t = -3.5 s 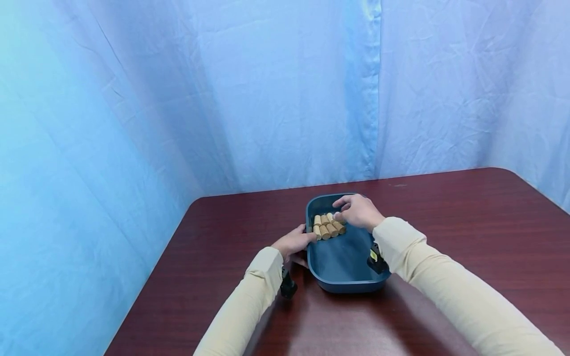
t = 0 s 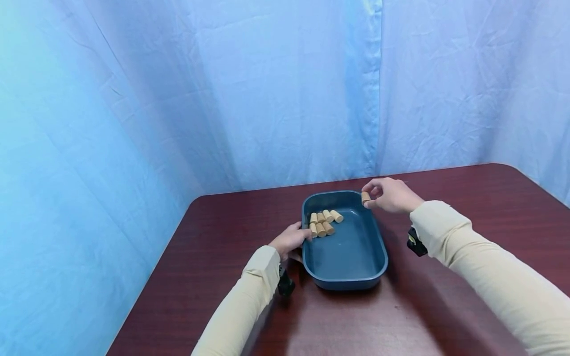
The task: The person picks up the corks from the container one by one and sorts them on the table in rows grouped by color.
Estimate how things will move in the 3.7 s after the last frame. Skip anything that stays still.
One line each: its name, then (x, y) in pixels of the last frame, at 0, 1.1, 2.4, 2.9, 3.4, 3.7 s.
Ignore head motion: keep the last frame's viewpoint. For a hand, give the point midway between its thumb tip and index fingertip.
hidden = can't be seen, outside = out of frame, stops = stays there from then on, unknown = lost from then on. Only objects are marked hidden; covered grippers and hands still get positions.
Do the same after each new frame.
tan cork: (366, 198) (391, 210) (391, 215) stops
right hand: (367, 198) (394, 211) (393, 214) (389, 204) (368, 192) (354, 192)

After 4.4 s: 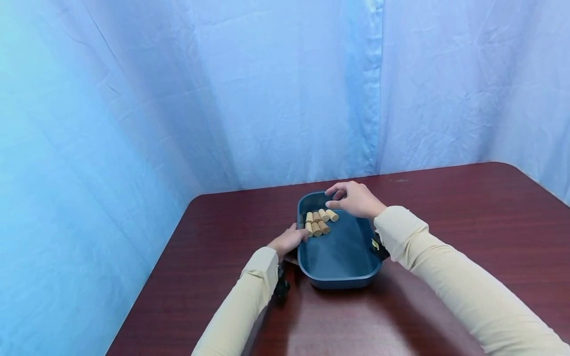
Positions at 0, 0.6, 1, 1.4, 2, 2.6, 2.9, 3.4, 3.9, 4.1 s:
tan cork: (324, 227) (324, 227) (324, 227) (324, 227) (325, 228) (325, 229) (324, 228) (327, 210) (342, 199) (352, 197)

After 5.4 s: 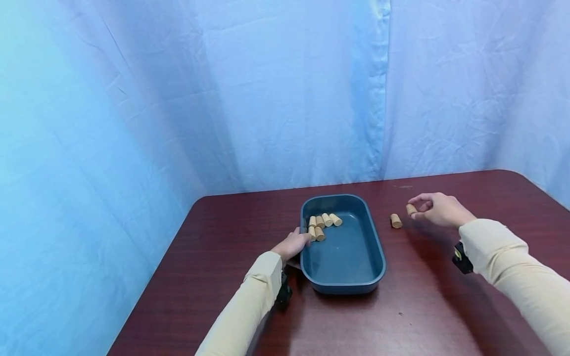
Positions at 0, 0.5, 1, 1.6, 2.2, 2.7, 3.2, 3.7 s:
right hand: (414, 210) (417, 216) (419, 219) (417, 219) (419, 219) (421, 218) (409, 205) (381, 196)

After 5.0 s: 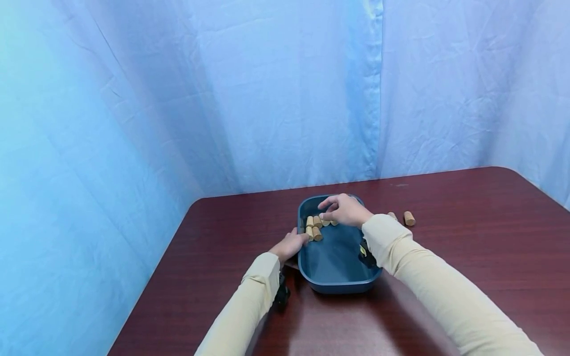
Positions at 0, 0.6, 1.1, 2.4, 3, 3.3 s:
tan cork: (317, 233) (317, 233) (316, 234) (318, 220) (338, 202) (360, 197)

